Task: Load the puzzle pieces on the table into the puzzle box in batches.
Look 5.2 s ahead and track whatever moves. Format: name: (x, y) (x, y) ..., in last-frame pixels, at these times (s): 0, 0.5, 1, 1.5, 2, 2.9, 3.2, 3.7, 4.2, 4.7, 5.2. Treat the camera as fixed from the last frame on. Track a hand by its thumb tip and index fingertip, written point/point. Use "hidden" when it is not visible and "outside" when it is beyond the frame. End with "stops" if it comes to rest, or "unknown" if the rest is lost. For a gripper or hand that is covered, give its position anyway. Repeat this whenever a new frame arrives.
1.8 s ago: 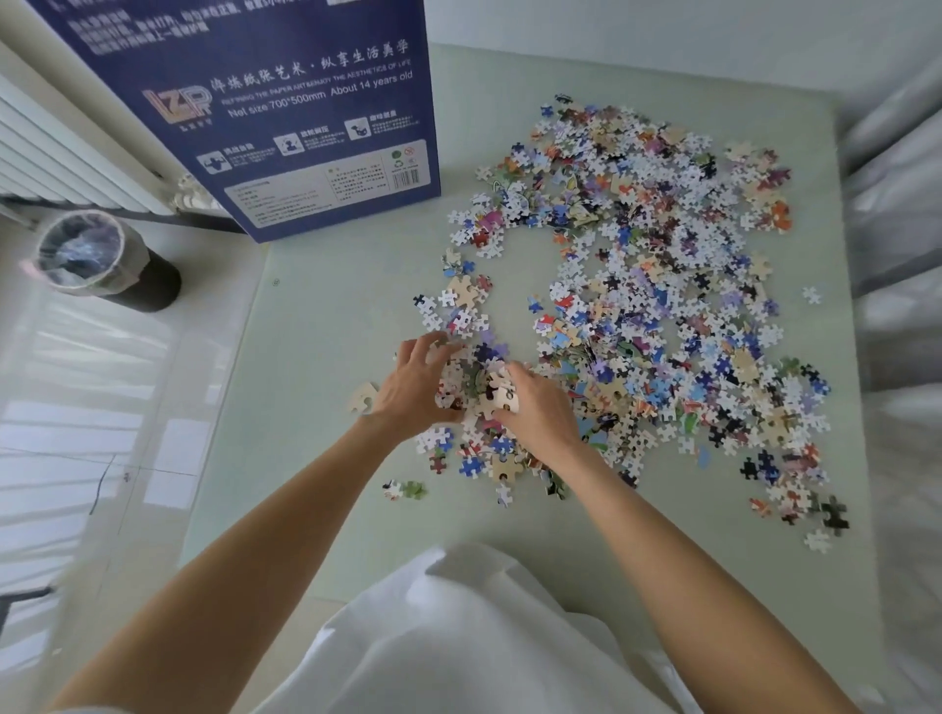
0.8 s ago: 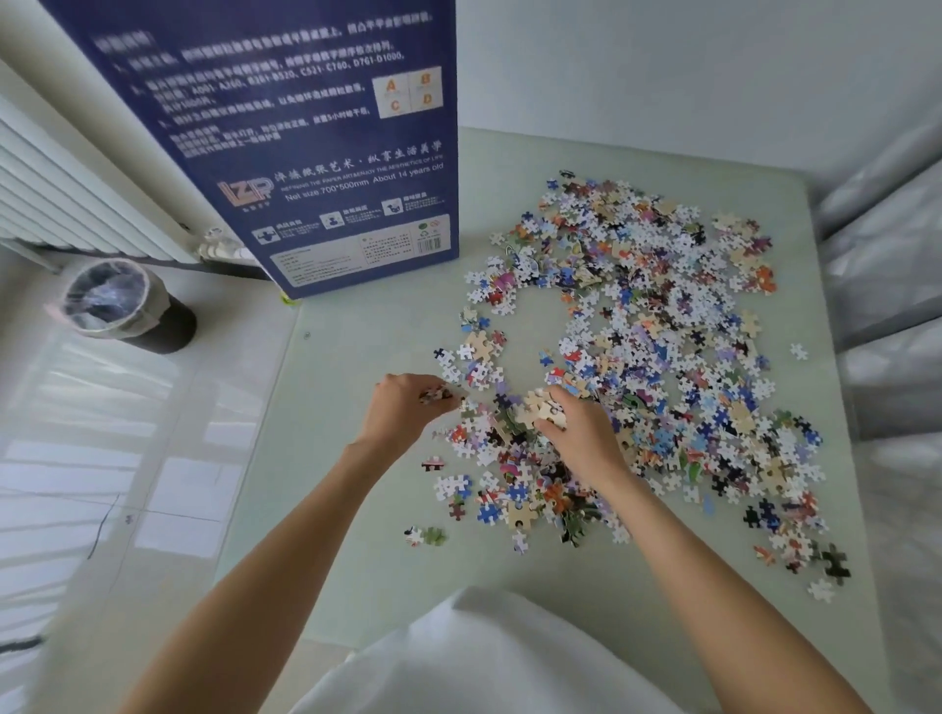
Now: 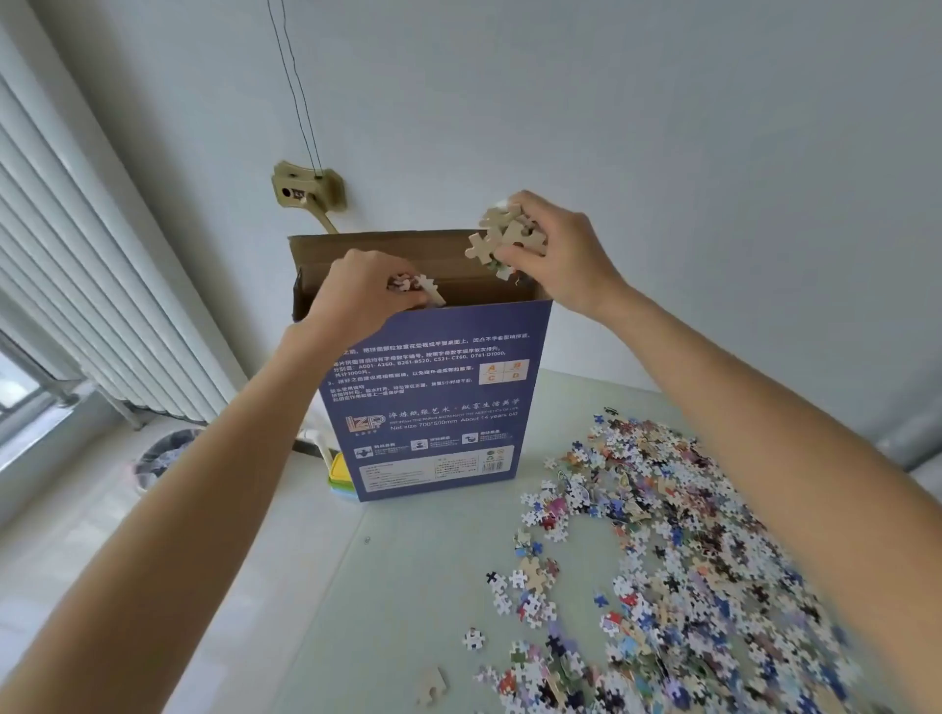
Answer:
handful of puzzle pieces: (417, 287) (393, 286) hidden hidden hidden hidden hidden hidden hidden hidden hidden
handful of puzzle pieces: (505, 240) (465, 272) hidden hidden hidden hidden hidden hidden hidden hidden hidden
handful of puzzle pieces: hidden hidden hidden hidden hidden outside outside outside (525, 694) (516, 679) (494, 675)
handful of puzzle pieces: hidden hidden hidden hidden hidden outside outside outside (577, 697) (559, 705) (570, 701)
left hand: (429, 293)/(418, 279) (407, 292)/(410, 279) (414, 299)/(418, 291) (469, 565)/(477, 535) outside/(479, 673) outside/(558, 653) outside/(560, 673) outside/(548, 678) (520, 698)/(528, 681) (511, 688)/(495, 698) (495, 681)/(489, 688)
right hand: (497, 252)/(501, 228) (446, 291)/(449, 287) (437, 279)/(443, 282) (560, 603)/(548, 580) outside/(567, 678) outside/(583, 685) outside/(580, 677) outside/(575, 689) (585, 707)/(580, 681) outside/(559, 665) (563, 712)/(568, 684)

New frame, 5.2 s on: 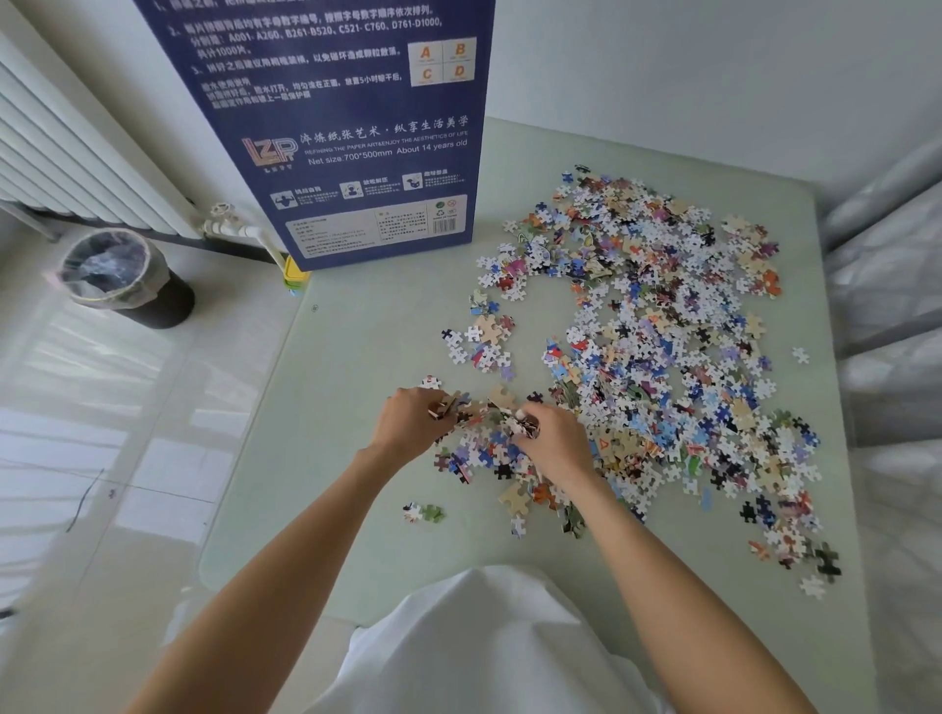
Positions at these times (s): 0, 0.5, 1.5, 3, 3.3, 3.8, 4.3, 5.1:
handful of puzzle pieces: (449, 408) (410, 262) hidden hidden hidden hidden hidden hidden
handful of puzzle pieces: (518, 423) (555, 276) outside hidden hidden hidden hidden hidden
left hand: (449, 411)/(444, 418) (418, 267)/(414, 273) outside (445, 460)/(449, 402) (439, 523)/(422, 490) (529, 452)/(523, 439) (555, 442)/(518, 379) (532, 441)/(528, 401)
right hand: (512, 431)/(518, 411) (529, 281)/(539, 243) outside (563, 438)/(559, 406) (591, 523)/(624, 476) (566, 482)/(581, 435) (551, 463)/(575, 392) (559, 442)/(561, 397)

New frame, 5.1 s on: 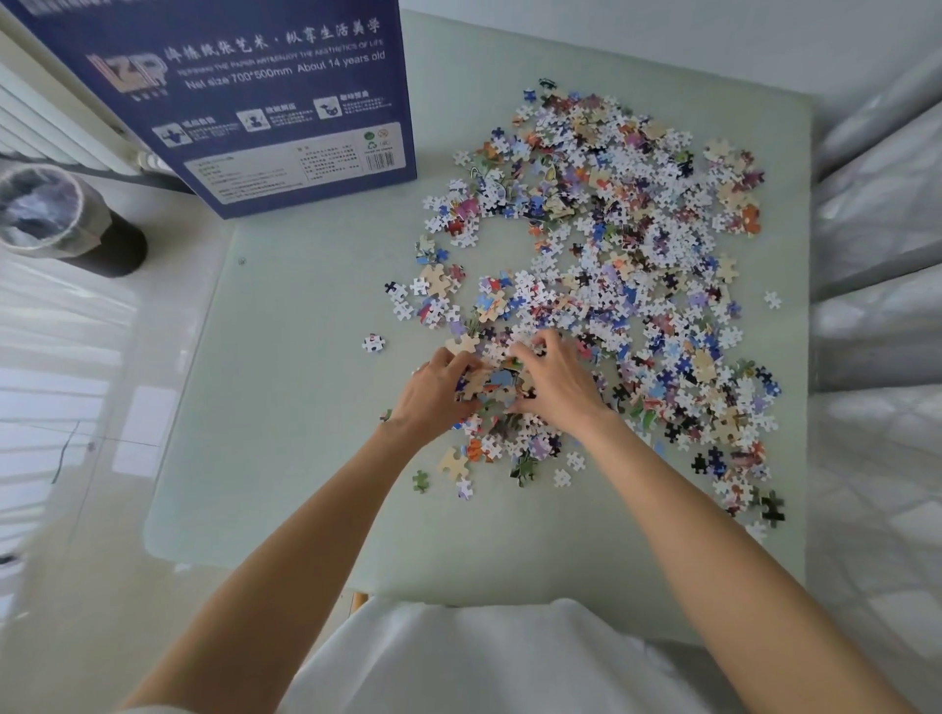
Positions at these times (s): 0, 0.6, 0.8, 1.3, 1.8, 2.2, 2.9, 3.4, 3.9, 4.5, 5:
handful of puzzle pieces: (471, 383) (470, 386) (465, 388) (424, 385) (358, 257) outside outside hidden hidden hidden hidden
handful of puzzle pieces: (509, 380) (504, 381) (508, 373) (534, 353) (537, 266) outside outside hidden hidden hidden hidden
left hand: (480, 401)/(477, 359) (476, 393)/(478, 365) (470, 397)/(472, 368) (434, 389)/(437, 361) (373, 260)/(390, 226) outside outside outside (454, 226)/(475, 201) (529, 417)/(488, 341) (553, 412)/(544, 345)
right hand: (510, 401)/(513, 354) (498, 407)/(509, 355) (509, 399)/(514, 355) (548, 369)/(550, 345) (511, 286)/(541, 232) outside outside outside (559, 308)/(565, 278) (613, 424)/(668, 378) (584, 419)/(603, 347)

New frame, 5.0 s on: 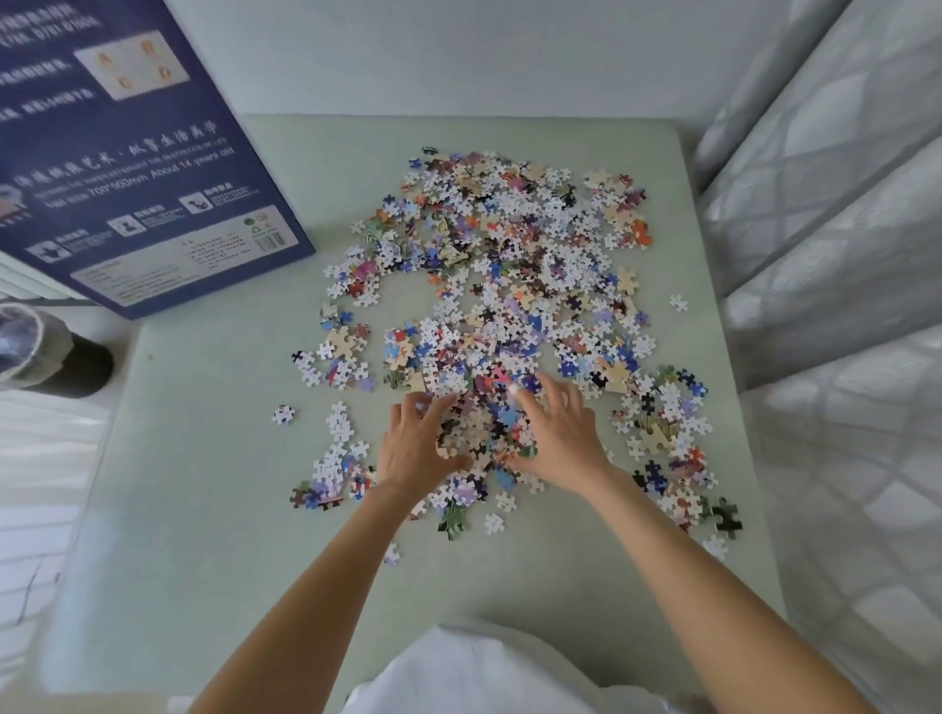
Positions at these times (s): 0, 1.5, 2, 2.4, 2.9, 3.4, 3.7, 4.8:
handful of puzzle pieces: (458, 430) (409, 423) (381, 411) (361, 418) (214, 311) outside outside hidden
handful of puzzle pieces: (508, 427) (441, 417) (453, 398) (461, 405) (357, 299) outside outside hidden
left hand: (473, 455)/(454, 387) (424, 437)/(414, 404) (382, 424)/(381, 389) (359, 426)/(369, 398) (225, 308)/(252, 273) outside outside (366, 451)/(341, 371)
right hand: (504, 456)/(510, 379) (449, 426)/(444, 388) (447, 403)/(456, 368) (449, 410)/(467, 377) (325, 307)/(353, 259) outside outside (463, 430)/(480, 388)

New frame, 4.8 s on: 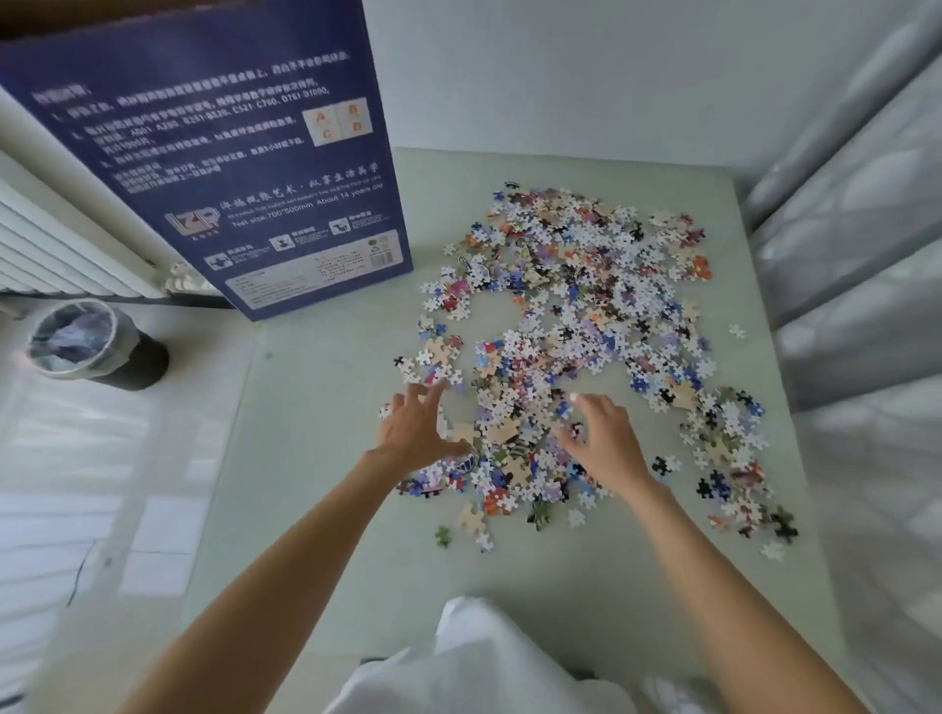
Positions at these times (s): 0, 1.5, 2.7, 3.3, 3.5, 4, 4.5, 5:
handful of puzzle pieces: hidden (465, 452) outside hidden hidden hidden hidden hidden
handful of puzzle pieces: hidden (508, 418) outside outside hidden hidden hidden hidden
left hand: (472, 446)/(447, 375) (482, 451)/(470, 434) outside (119, 12)/outside outside (399, 317)/(406, 284) (458, 509)/(412, 454) (517, 487)/(490, 424)
right hand: (556, 432)/(568, 396) (500, 428)/(502, 410) outside outside outside (491, 364)/(481, 343) (581, 482)/(622, 446) (524, 476)/(556, 408)

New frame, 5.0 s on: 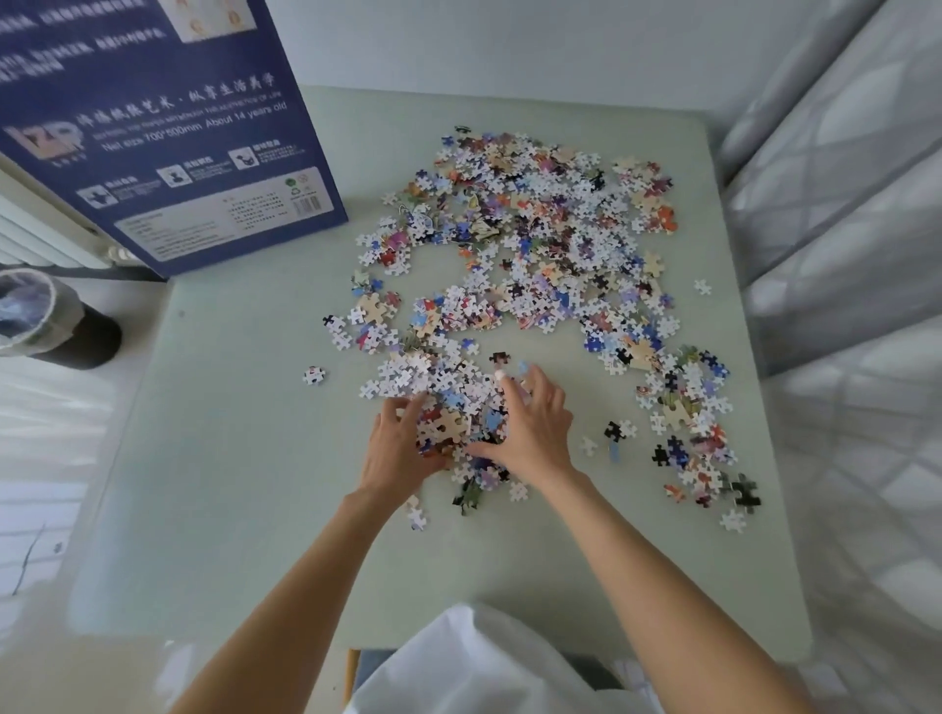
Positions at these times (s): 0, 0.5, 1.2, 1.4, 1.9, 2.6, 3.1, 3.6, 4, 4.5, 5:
handful of puzzle pieces: (439, 428) (436, 427) (433, 423) (434, 422) (426, 424) (400, 406) (207, 221) outside hidden hidden hidden
handful of puzzle pieces: (484, 424) (464, 420) (464, 424) (463, 424) (465, 417) (498, 403) (390, 250) outside outside hidden hidden
left hand: (455, 456)/(428, 387) (448, 446)/(442, 387) (450, 438)/(442, 394) (447, 429)/(442, 395) (430, 428)/(427, 402) (411, 407)/(414, 392) (231, 238)/(226, 204) outside outside outside (88, 65)/(110, 33)
right hand: (463, 443)/(500, 370) (449, 438)/(470, 387) (458, 447)/(461, 390) (448, 452)/(462, 395) (469, 413)/(464, 395) (483, 405)/(483, 388) (358, 261)/(365, 230) outside outside outside (296, 166)/(291, 143)

